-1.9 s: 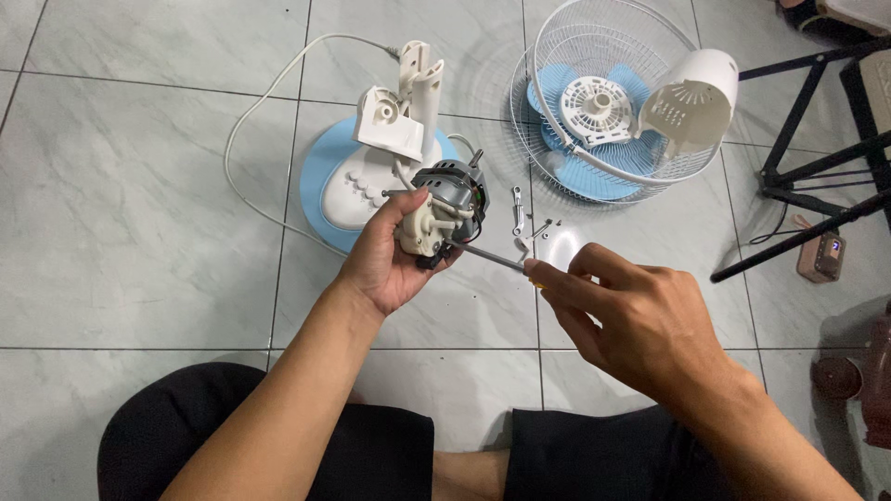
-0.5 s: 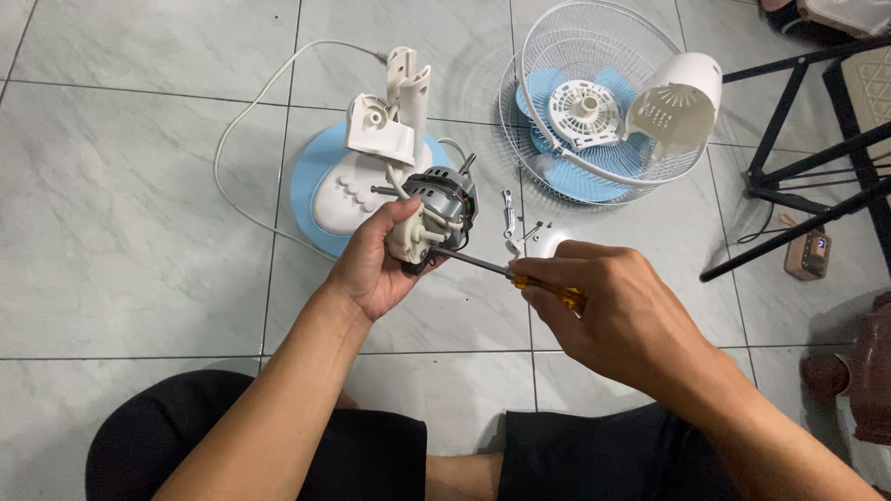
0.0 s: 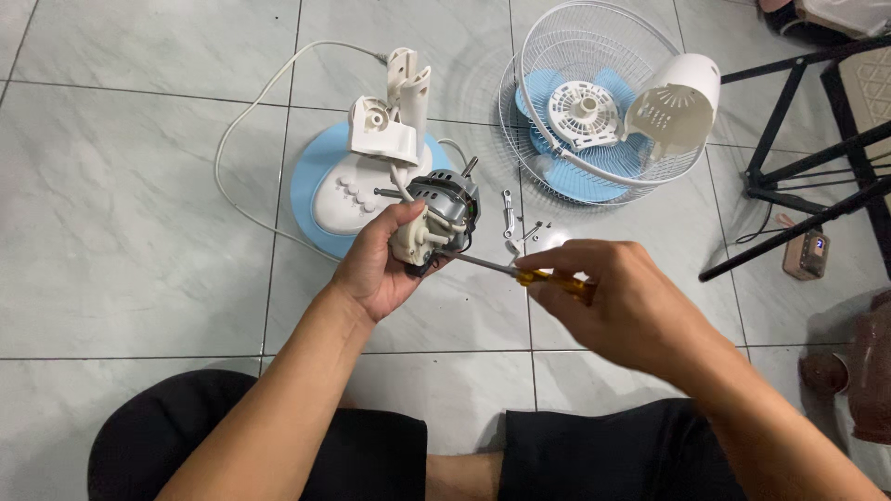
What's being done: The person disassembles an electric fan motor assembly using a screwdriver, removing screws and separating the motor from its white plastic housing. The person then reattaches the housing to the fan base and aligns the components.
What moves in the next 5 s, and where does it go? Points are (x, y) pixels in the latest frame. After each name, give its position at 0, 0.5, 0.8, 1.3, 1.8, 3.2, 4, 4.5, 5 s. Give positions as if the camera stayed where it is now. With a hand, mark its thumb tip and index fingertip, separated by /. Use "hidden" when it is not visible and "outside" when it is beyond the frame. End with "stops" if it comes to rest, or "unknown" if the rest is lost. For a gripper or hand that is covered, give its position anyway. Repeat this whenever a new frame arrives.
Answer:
metal fan motor with cream gearbox: (436, 217) (440, 205) (444, 199) (441, 188) stops
yellow-handled screwdriver: (518, 273) (564, 286) (553, 301) (501, 291) (493, 280) (498, 274) (469, 289) stops
left hand: (415, 202)/(441, 199) (401, 193)/(445, 186) (412, 197)/(451, 185) (408, 169)/(450, 166) (407, 169)/(438, 162) (419, 178)/(445, 175) (406, 173)/(441, 172) (411, 176)/(441, 177) (418, 179)/(446, 177)
right hand: (534, 288)/(521, 266) (583, 314)/(566, 282) (566, 332)/(560, 291) (506, 331)/(504, 285) (494, 316)/(493, 273) (503, 297)/(497, 265) (472, 320)/(471, 280) (466, 315)/(467, 273) (467, 316)/(466, 270)

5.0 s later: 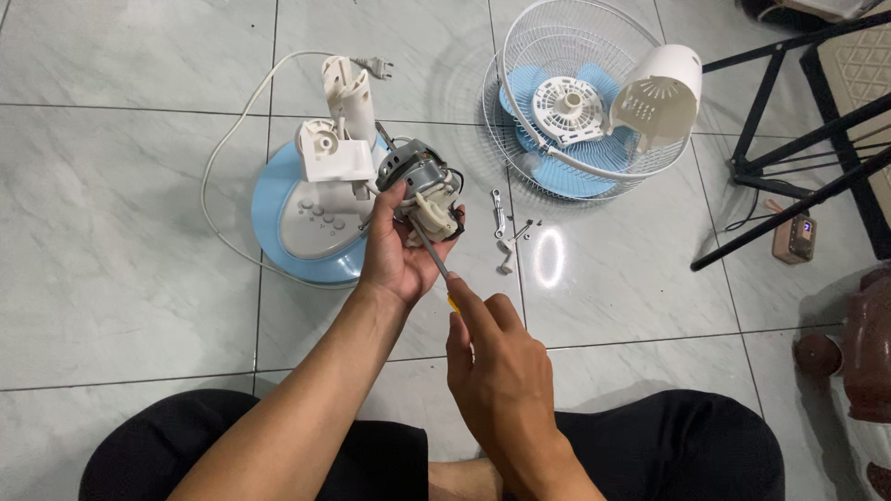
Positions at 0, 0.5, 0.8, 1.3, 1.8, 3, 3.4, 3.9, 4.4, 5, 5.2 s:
metal fan motor with cream gearbox: (420, 189) (421, 191) (419, 191) (436, 177) (433, 173) stops
yellow-handled screwdriver: (451, 288) (447, 278) (447, 278) (463, 268) (457, 256) (506, 299) (513, 296) (492, 271) (485, 263) (481, 270) (480, 272)
left hand: (398, 183)/(427, 179) (406, 186)/(420, 181) (407, 188)/(419, 181) (426, 175)/(437, 171) (424, 171)/(436, 168) (396, 157)/(439, 145) (394, 149)/(434, 149) (396, 147)/(437, 144) (397, 150)/(438, 146) (406, 158)/(429, 154) (404, 157)/(431, 153)
right hand: (454, 322)/(451, 275) (450, 324)/(450, 276) (453, 322)/(451, 280) (466, 308)/(468, 263) (459, 300)/(460, 256) (505, 340)/(511, 286) (511, 331)/(514, 283) (493, 301)/(490, 257) (487, 293)/(485, 247) (490, 284)/(476, 264) (479, 288)/(484, 258)

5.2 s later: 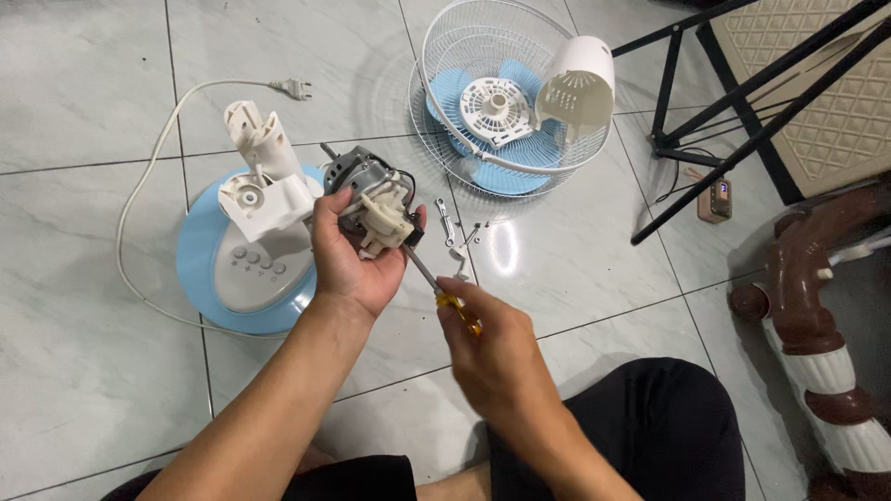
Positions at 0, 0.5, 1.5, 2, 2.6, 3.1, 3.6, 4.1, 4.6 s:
metal fan motor with cream gearbox: (372, 200) (369, 195) (375, 212) (376, 218) (377, 219) (379, 227) (380, 228) (374, 214) (378, 217)
yellow-handled screwdriver: (440, 294) (431, 295) (482, 314) (472, 271) (466, 272) (463, 273) (464, 274) (505, 284) (484, 209)
left hand: (343, 187)/(371, 177) (344, 178)/(370, 171) (345, 182)/(385, 182) (354, 189)/(396, 193) (357, 190)/(391, 192) (364, 197)/(391, 201) (367, 200)/(394, 208) (336, 180)/(378, 179) (323, 186)/(381, 182)
right hand: (442, 311)/(442, 279) (439, 306)/(430, 280) (504, 345)/(482, 306) (501, 296)/(471, 268) (501, 291)/(463, 267) (504, 285)/(462, 273) (492, 286)/(462, 276) (521, 300)/(501, 251) (457, 217)/(445, 228)

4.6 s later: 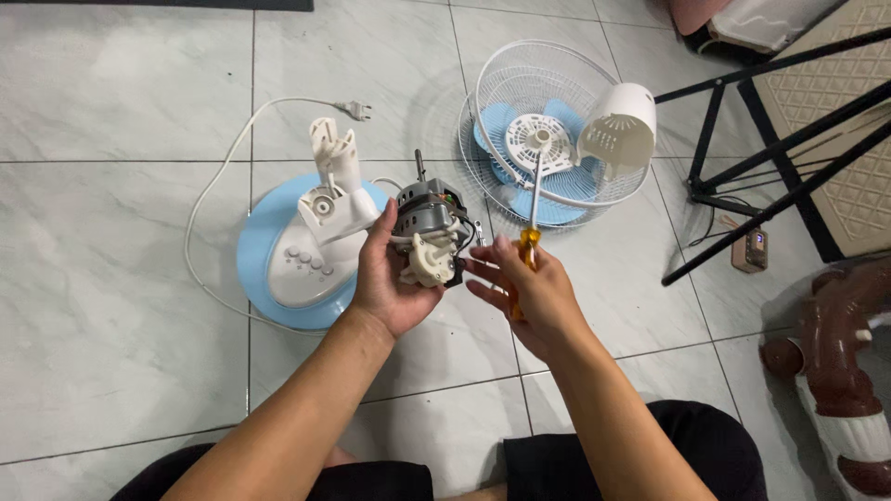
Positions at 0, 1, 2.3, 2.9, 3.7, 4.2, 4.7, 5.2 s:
metal fan motor with cream gearbox: (432, 232) (446, 250) (419, 266) (381, 296) (388, 268) (344, 263) (335, 242) (353, 248)
yellow-handled screwdriver: (530, 234) (508, 246) (496, 275) (448, 302) (452, 293) (460, 290) (470, 345) (428, 345)
left hand: (387, 199)/(437, 200) (430, 224)/(451, 222) (401, 292)/(409, 284) (385, 337)/(334, 295) (328, 243)/(380, 236) (264, 236)/(338, 211) (239, 201)/(334, 192) (281, 205)/(349, 202)
right hand: (505, 239)/(490, 249) (471, 232)/(459, 240) (440, 284)/(464, 292) (416, 324)/(391, 307) (370, 312)/(391, 282) (416, 314)/(423, 298) (481, 387)/(484, 345) (455, 387)/(430, 337)

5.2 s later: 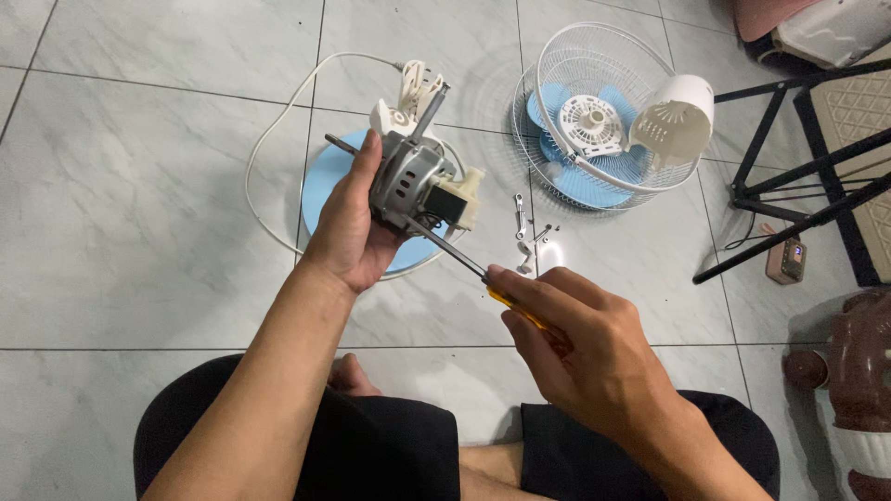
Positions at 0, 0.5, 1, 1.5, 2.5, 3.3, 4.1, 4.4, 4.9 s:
metal fan motor with cream gearbox: (420, 188) (428, 189) (439, 192) (438, 204) (429, 198) (436, 210) stops
yellow-handled screwdriver: (489, 278) (486, 273) (496, 273) (492, 278) (523, 297) (523, 234) stops
left hand: (366, 134)/(421, 145) (374, 137)/(427, 154) (395, 145)/(433, 161) (403, 159)/(428, 162) (382, 157)/(418, 156) (399, 167)/(426, 163) (406, 169)/(430, 164) (410, 170)/(434, 166) (407, 174)/(427, 170)
right hand: (509, 319)/(492, 271) (504, 312)/(487, 268) (512, 308)/(493, 270) (512, 312)/(488, 273) (551, 324)/(531, 281) (542, 269)/(521, 226) (543, 266)/(525, 230) (538, 261)/(524, 228) (533, 262)/(516, 227)

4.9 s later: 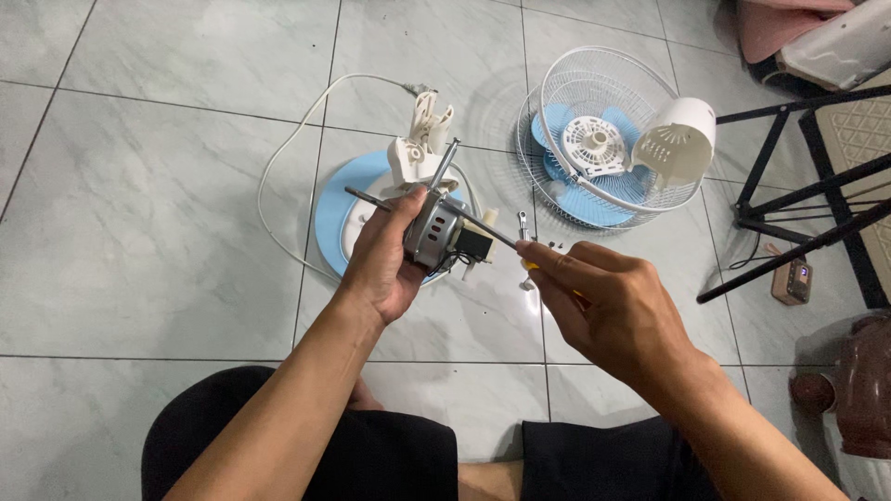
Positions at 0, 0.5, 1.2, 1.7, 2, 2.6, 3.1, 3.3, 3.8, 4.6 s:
metal fan motor with cream gearbox: (444, 231) (417, 231) (418, 239) (420, 239) (425, 242) (430, 246) (390, 189) (382, 189) (390, 193) (407, 211)
yellow-handled screwdriver: (522, 250) (584, 251) (525, 265) (516, 259) (515, 260) (517, 268) (567, 256) (553, 273) (496, 265) (499, 278)
left hand: (414, 193)/(434, 188) (364, 177)/(426, 178) (365, 199)/(405, 183) (370, 199)/(408, 183) (380, 200)/(411, 184) (389, 202)/(420, 185) (314, 166)/(389, 156) (316, 161)/(396, 157) (328, 164)/(391, 157) (348, 172)/(402, 164)
right hand: (536, 280)/(519, 246) (589, 280)/(577, 244) (535, 296)/(521, 256) (526, 297)/(515, 251) (527, 297)/(515, 255) (526, 296)/(510, 257) (582, 285)/(564, 251) (570, 305)/(547, 263) (518, 299)/(499, 265) (516, 309)/(491, 264)

